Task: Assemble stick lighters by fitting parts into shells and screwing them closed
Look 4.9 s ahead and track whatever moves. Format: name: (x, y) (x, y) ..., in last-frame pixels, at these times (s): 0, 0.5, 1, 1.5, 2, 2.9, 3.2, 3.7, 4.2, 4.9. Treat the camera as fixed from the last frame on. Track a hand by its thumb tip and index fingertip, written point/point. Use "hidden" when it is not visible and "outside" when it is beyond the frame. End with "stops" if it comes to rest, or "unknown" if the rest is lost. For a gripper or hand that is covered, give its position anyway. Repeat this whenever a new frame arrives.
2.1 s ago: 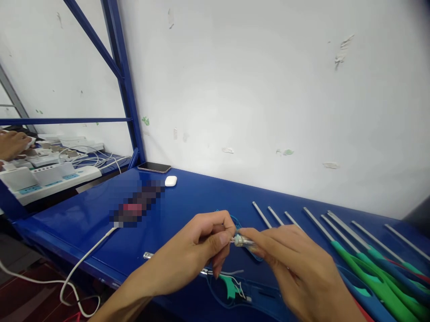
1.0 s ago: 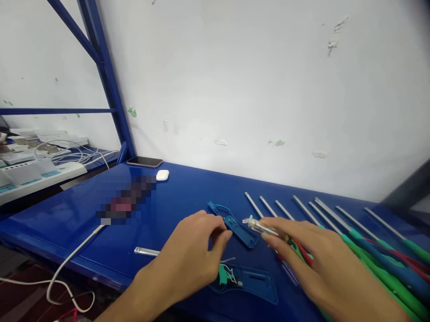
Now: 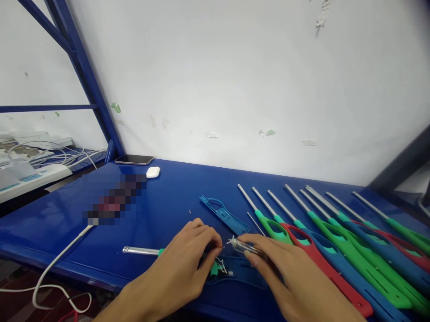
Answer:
clear lighter fuel tank: (245, 247) (241, 256) (241, 258) (240, 258) (239, 259) (238, 259) (240, 258) (238, 258) (244, 267) (238, 268)
left hand: (218, 246)/(222, 256) (221, 249)/(226, 255) (221, 250)/(225, 258) (221, 251)/(226, 259) (220, 252)/(226, 262) (221, 252)/(228, 260) (222, 251)/(229, 256) (222, 251)/(228, 258) (221, 280)/(228, 265) (222, 280)/(230, 267)
right hand: (251, 251)/(237, 245) (252, 261)/(234, 250) (252, 261)/(234, 249) (252, 264)/(232, 251) (252, 264)/(232, 252) (253, 262)/(235, 251) (252, 262)/(236, 250) (250, 264)/(235, 252) (255, 266)/(240, 261) (256, 271)/(239, 269)

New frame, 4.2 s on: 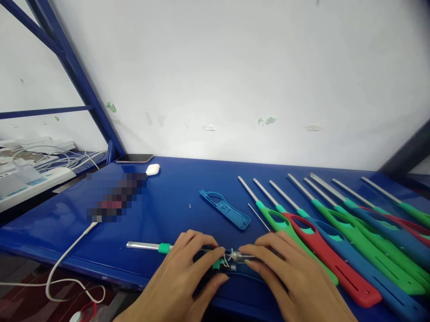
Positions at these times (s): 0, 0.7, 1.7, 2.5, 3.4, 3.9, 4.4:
blue lighter shell cover: (226, 209) (226, 209) (226, 209) (226, 209) (232, 260) stops
left hand: (219, 271)/(227, 256) (220, 271)/(229, 257) (219, 269)/(229, 260) (221, 272)/(231, 255) (181, 243)/(198, 225) (191, 252)/(209, 237) (187, 248)/(206, 239)
right hand: (254, 256)/(239, 251) (254, 261)/(238, 260) (264, 280)/(255, 269) (256, 239)/(250, 222) (264, 256)/(247, 236) unknown

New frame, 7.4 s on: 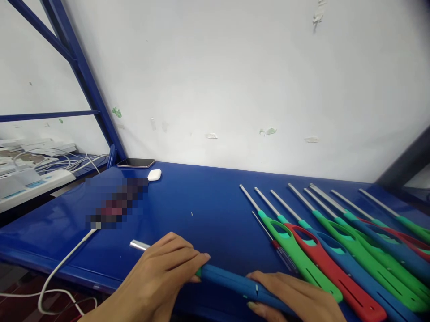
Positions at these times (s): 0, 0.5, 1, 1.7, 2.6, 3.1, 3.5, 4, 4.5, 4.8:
blue lighter body with metal tube: (218, 276) (222, 272) (224, 269) (218, 264) (220, 253) (212, 245) (200, 244) stops
blue lighter shell cover: (235, 281) (240, 278) (243, 273) (236, 269) hidden hidden hidden hidden hidden hidden
small silver screw: (192, 214) (192, 214) (192, 214) (192, 214) (210, 239) hidden hidden hidden hidden (250, 251)
screwdriver with purple-red handle: (277, 246) (277, 246) (277, 246) (277, 246) (277, 246) (281, 245) (283, 243) (274, 239) (282, 238) (312, 231)
left hand: (185, 264)/(222, 254) (192, 261)/(223, 247) (194, 256)/(207, 245) (186, 217)/(196, 210) (206, 234)/(208, 242) (255, 259)/(268, 270) (244, 247)/(257, 253) (246, 249)/(263, 250) (245, 253)/(266, 242) (245, 250)/(261, 246)

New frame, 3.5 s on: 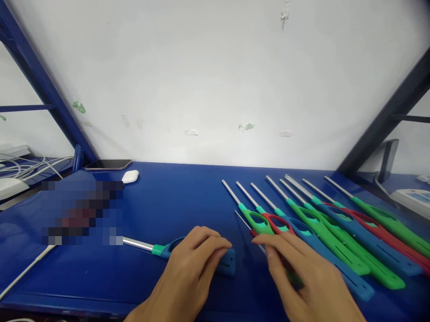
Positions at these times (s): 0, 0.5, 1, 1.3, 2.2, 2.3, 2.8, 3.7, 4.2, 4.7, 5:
blue lighter body with metal tube: (175, 248) (176, 247) (179, 247) (177, 247) (179, 245) (179, 244) (184, 243) (189, 241) stops
small silver screw: hidden hidden hidden (226, 247) (231, 248) hidden hidden hidden (233, 264) (238, 264) (237, 264)
screwdriver with purple-red handle: (255, 235) (247, 232) (253, 231) (275, 223) (256, 225) (254, 227) (255, 230) (255, 232) (253, 231) (252, 234) (253, 236)
left hand: (221, 244)/(233, 247) (223, 246)/(239, 244) (223, 249)/(241, 236) (223, 246)/(236, 240) (226, 247)/(240, 244) (226, 249)/(242, 242) (229, 253)/(246, 248) (234, 260)/(248, 250) (230, 264)/(245, 249) (229, 265)/(241, 261) (229, 264)/(243, 257)
right hand: (272, 250)/(257, 243) (256, 249)/(248, 237) (278, 221)/(260, 213) (301, 195)/(287, 185) (273, 203)/(262, 207) (268, 205)/(257, 209) (261, 214)/(247, 206) (261, 218)/(247, 205) (260, 215)/(247, 207) (259, 219)/(240, 209) (262, 222)/(242, 210)

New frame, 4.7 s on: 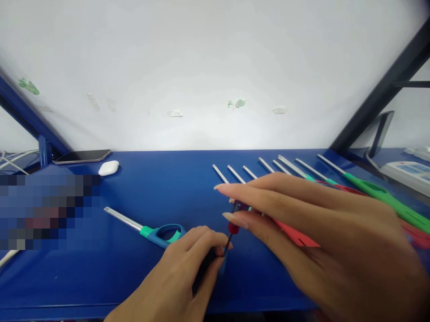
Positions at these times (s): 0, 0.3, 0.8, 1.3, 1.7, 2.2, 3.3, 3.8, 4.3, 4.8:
small silver screw: (224, 254) (223, 254) (223, 255) hidden hidden hidden (225, 266) (221, 266) (220, 268) (219, 262)
screwdriver with purple-red handle: (234, 227) (234, 230) (234, 229) (237, 224) (231, 220) (219, 221) (229, 229) (233, 225) (224, 225) (225, 232)
left hand: (214, 256)/(228, 251) (214, 255)/(229, 247) (213, 255)/(231, 246) (225, 269)/(238, 241) (215, 269)/(229, 249) (211, 270)/(225, 243) (217, 286)/(225, 232) (213, 291)/(214, 233) (220, 285)/(223, 228) (220, 272)/(227, 230)
right hand: (243, 208)/(219, 197) (247, 211)/(221, 198) (249, 210)/(225, 204) (240, 222)/(218, 213) (221, 224)/(216, 224) (181, 238)/(159, 211) (222, 212)/(186, 177) (218, 222)/(195, 202) (221, 213)/(188, 189) (230, 224)/(192, 210)

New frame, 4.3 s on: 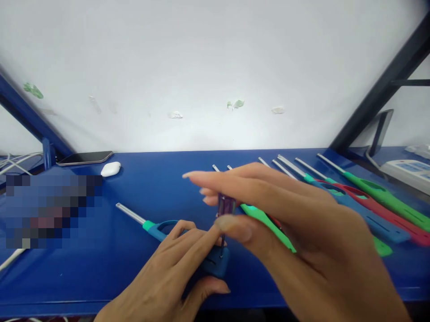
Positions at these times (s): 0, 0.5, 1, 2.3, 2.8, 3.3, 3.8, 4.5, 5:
screwdriver with purple-red handle: (224, 218) (226, 227) (226, 228) (234, 226) (236, 218) (235, 226) (226, 220) (225, 225) (224, 228)
left hand: (222, 280)/(224, 225) (221, 268)/(228, 227) (223, 267)/(235, 237) (225, 269)/(233, 240) (225, 267)/(232, 243) (230, 262)/(232, 250) (213, 250)/(225, 264) (215, 248)/(229, 257) (214, 248)/(227, 260)
right hand: (222, 208)/(190, 185) (231, 220)/(195, 205) (236, 223)/(191, 213) (216, 226)/(209, 229) (212, 213)/(224, 222) (189, 240)/(224, 255) (191, 234)/(216, 243) (212, 235)/(215, 238) (214, 240)/(204, 238)

